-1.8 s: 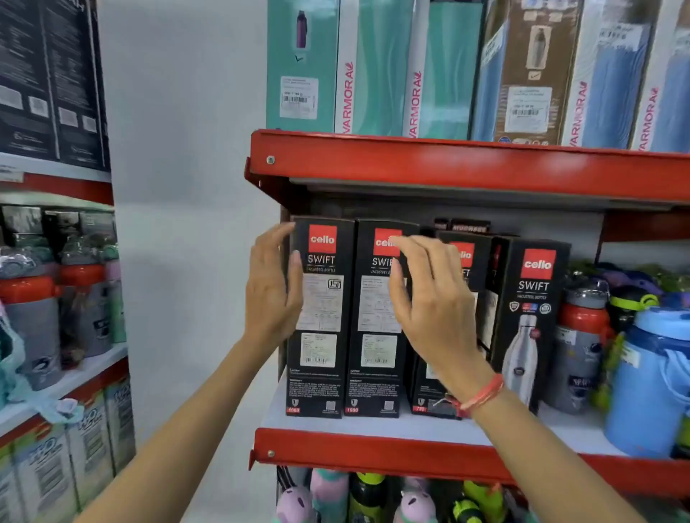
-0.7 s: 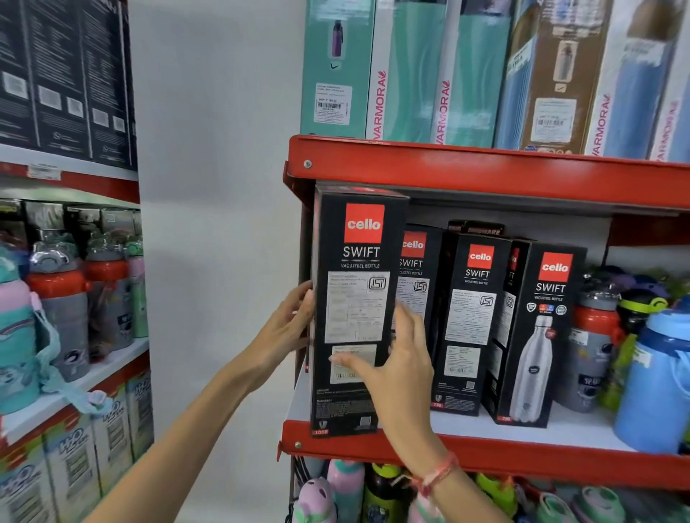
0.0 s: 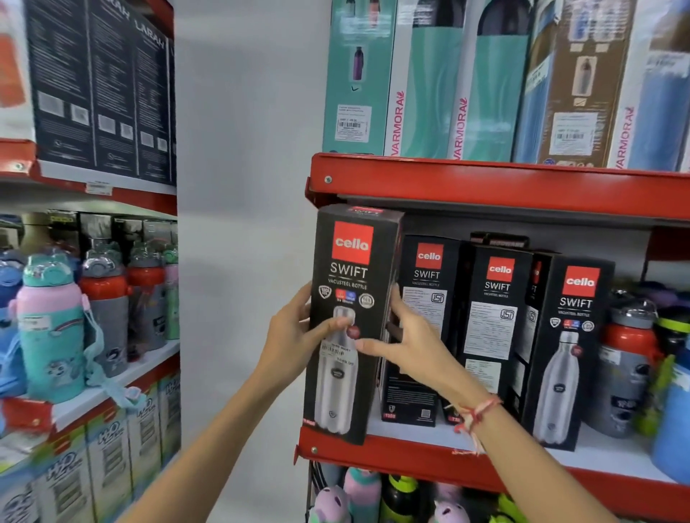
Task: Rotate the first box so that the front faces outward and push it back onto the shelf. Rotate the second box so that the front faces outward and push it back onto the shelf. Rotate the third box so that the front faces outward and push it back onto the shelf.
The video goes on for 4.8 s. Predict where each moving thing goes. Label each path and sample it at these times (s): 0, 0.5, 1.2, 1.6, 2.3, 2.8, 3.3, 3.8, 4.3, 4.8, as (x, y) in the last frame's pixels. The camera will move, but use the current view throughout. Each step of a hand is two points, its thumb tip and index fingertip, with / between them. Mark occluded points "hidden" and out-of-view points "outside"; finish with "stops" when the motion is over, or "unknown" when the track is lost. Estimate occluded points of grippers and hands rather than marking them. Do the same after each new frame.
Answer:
black Cello Swift bottle box: (424, 318) (424, 318) (421, 319) (459, 318) (459, 326) (430, 326) stops
black Cello Swift bottle box: (491, 334) (491, 334) (491, 334) (491, 334) (491, 334) (491, 334) (495, 332) (526, 329) (520, 344) (497, 343)
left hand: (346, 320)/(332, 283) (343, 316)/(329, 279) (356, 325)/(328, 287) (408, 338)/(391, 299) (452, 337)/(416, 282) (422, 332)/(396, 296) (413, 343)/(396, 300) (477, 353)/(446, 308) (530, 379)/(491, 313) (502, 365)/(459, 311)
right hand: (352, 345)/(371, 282) (357, 327)/(381, 278) (382, 333)/(456, 307) (422, 348)/(495, 296) (465, 322)/(463, 280) (441, 316)/(455, 277) (460, 321)/(525, 300) (490, 333)/(567, 290) (537, 346)/(549, 284) (515, 342)/(528, 290)

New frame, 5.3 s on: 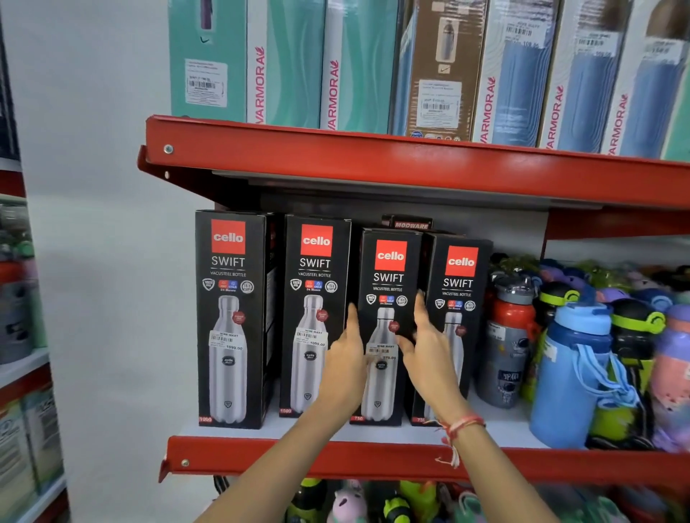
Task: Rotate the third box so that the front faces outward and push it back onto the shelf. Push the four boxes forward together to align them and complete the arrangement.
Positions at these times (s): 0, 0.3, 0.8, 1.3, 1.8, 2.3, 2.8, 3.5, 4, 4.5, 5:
black Cello Swift bottle box: (313, 317) (313, 317) (313, 317) (313, 317) (308, 319) (312, 335) (312, 326) stops
black Cello Swift bottle box: (453, 329) (453, 329) (453, 329) (453, 329) (453, 329) (453, 329) (453, 329) (453, 329) (453, 329) (452, 328) (476, 342)
left hand: (371, 352)/(348, 299) (282, 349)/(280, 330) (166, 371)/(188, 339) (156, 393)/(185, 361) (299, 373)/(275, 351) (270, 417)/(265, 387) (307, 400)/(316, 383) (378, 385)/(355, 365) (379, 416)/(358, 386) (460, 394)/(423, 374) (450, 400)/(471, 446)
right hand: (400, 335)/(423, 287) (355, 340)/(365, 303) (237, 367)/(260, 335) (251, 392)/(263, 356) (324, 370)/(342, 351) (329, 409)/(347, 371) (379, 387)/(386, 364) (405, 377)/(407, 356) (422, 403)/(419, 375) (471, 384)/(472, 372) (505, 398)/(493, 372)

